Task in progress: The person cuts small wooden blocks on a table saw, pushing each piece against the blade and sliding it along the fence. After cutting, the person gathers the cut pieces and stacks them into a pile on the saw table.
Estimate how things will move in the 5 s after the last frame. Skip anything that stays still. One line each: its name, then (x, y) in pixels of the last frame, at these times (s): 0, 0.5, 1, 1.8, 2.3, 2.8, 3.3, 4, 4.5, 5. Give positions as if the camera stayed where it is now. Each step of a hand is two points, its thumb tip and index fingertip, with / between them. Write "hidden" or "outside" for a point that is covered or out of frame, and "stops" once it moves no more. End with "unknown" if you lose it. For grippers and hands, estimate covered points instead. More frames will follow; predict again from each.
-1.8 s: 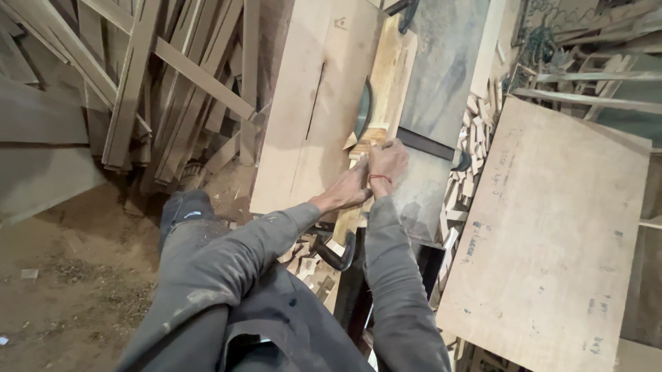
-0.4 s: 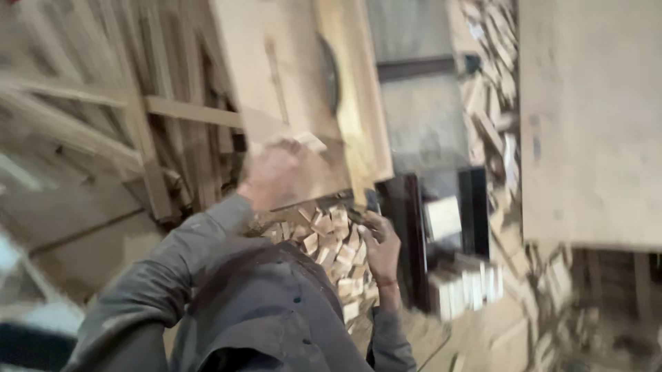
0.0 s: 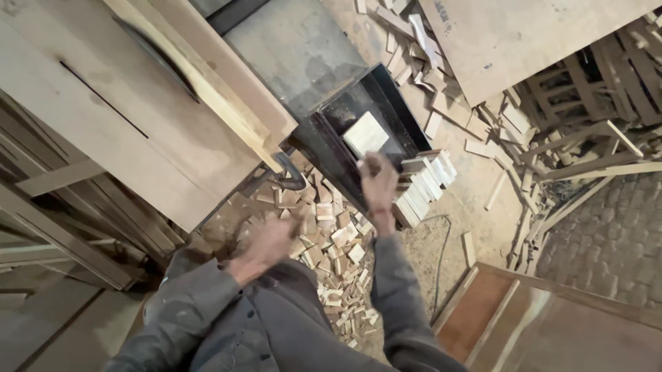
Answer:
square wooden block with pale and brown grain: (365, 135) (374, 120) (320, 176) (260, 185) (243, 185) (247, 190) (255, 191) (248, 191) (231, 169) (241, 165)
tan striped wooden block: (371, 164) (357, 140) stops
left hand: (290, 236)/(293, 231) (285, 235)/(283, 219) (296, 195)/(291, 175) (244, 197)/(240, 179) (243, 217)/(239, 198) (204, 202)/(200, 180) (239, 223)/(224, 201) (240, 217)/(231, 204) (215, 170)/(208, 148) (218, 172)/(216, 159)
right hand: (360, 165)/(363, 154) (359, 115)/(385, 125) (343, 167)/(311, 158) (268, 189)/(265, 170) (271, 178)/(261, 156) (259, 194)/(255, 157) (262, 194)/(259, 162) (253, 201)/(256, 157) (243, 160)/(234, 151) (258, 166)/(253, 157)

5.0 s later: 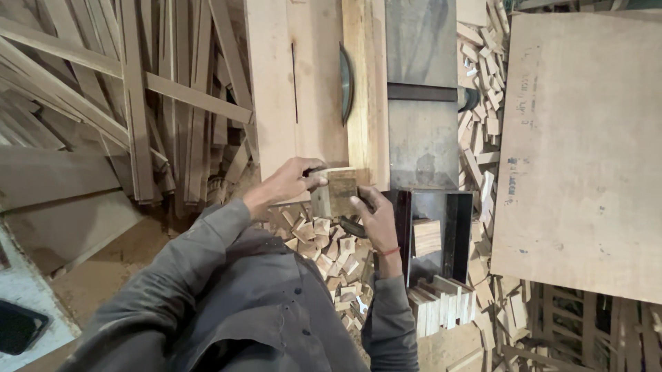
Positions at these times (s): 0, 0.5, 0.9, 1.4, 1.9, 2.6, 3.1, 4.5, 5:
square wooden block with pale and brown grain: (343, 191) (360, 151) (360, 148) (360, 130) (360, 117) (358, 106) (357, 98) (394, 104) (367, 210)
pale rectangular wooden offcut: hidden hidden hidden hidden hidden hidden (345, 104) (337, 124) (315, 151)
short wooden push stick: hidden hidden hidden hidden hidden hidden hidden (304, 154) (330, 159)
left hand: (325, 184)/(328, 174) (354, 176)/(356, 154) (360, 187)/(361, 156) (368, 176)/(360, 145) (368, 161)/(361, 127) (370, 159)/(364, 117) (370, 154)/(365, 117) (306, 160)/(307, 139) (311, 174)/(314, 162)
right hand: (354, 201)/(354, 192) (365, 157)/(374, 159) (367, 155)/(377, 156) (367, 137)/(377, 137) (370, 123)/(376, 123) (369, 108)/(374, 106) (366, 99)/(374, 100) (410, 108)/(413, 107) (356, 213)/(363, 198)

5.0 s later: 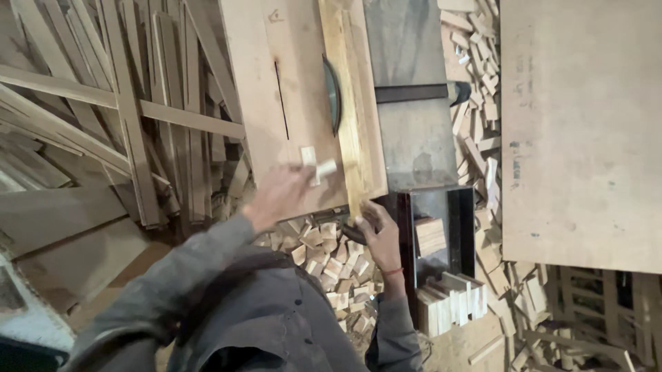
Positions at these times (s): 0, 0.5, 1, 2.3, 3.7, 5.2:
square wooden block with pale and brown grain: (367, 215) (337, 210) (346, 204) (354, 145) (349, 101) (360, 224)
narrow wooden offcut: hidden hidden hidden hidden (335, 109) (322, 115)
short wooden push stick: (325, 168) hidden hidden hidden hidden (320, 141)
left hand: (308, 185)/(309, 173) (324, 213)/(324, 212) (321, 202)/(321, 197) (357, 185)/(356, 159) (362, 148)/(360, 116) (301, 154)/(308, 143)
right hand: (357, 219)/(362, 203) (355, 233)/(362, 222) (359, 207)/(364, 194) (361, 153)/(371, 153) (355, 105)/(363, 103) (354, 227)/(354, 215)

